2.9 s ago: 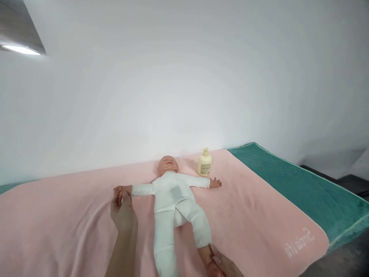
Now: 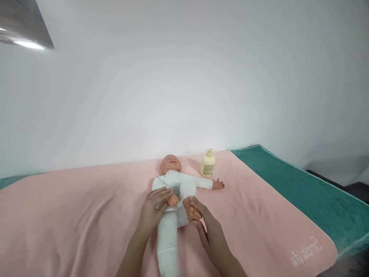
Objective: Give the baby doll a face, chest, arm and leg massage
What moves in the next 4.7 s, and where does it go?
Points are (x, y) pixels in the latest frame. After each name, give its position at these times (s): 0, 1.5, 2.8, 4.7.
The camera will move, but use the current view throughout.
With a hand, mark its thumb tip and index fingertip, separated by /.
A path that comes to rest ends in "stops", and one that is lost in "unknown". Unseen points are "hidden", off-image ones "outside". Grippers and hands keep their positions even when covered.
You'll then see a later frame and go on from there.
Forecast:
left hand: (167, 200)/(171, 192) (173, 205)/(178, 200) (124, 192)/(125, 187) (122, 195)/(123, 193)
right hand: (196, 219)/(193, 202) (200, 214)/(196, 199) (159, 159)/(159, 155) (191, 219)/(191, 207)

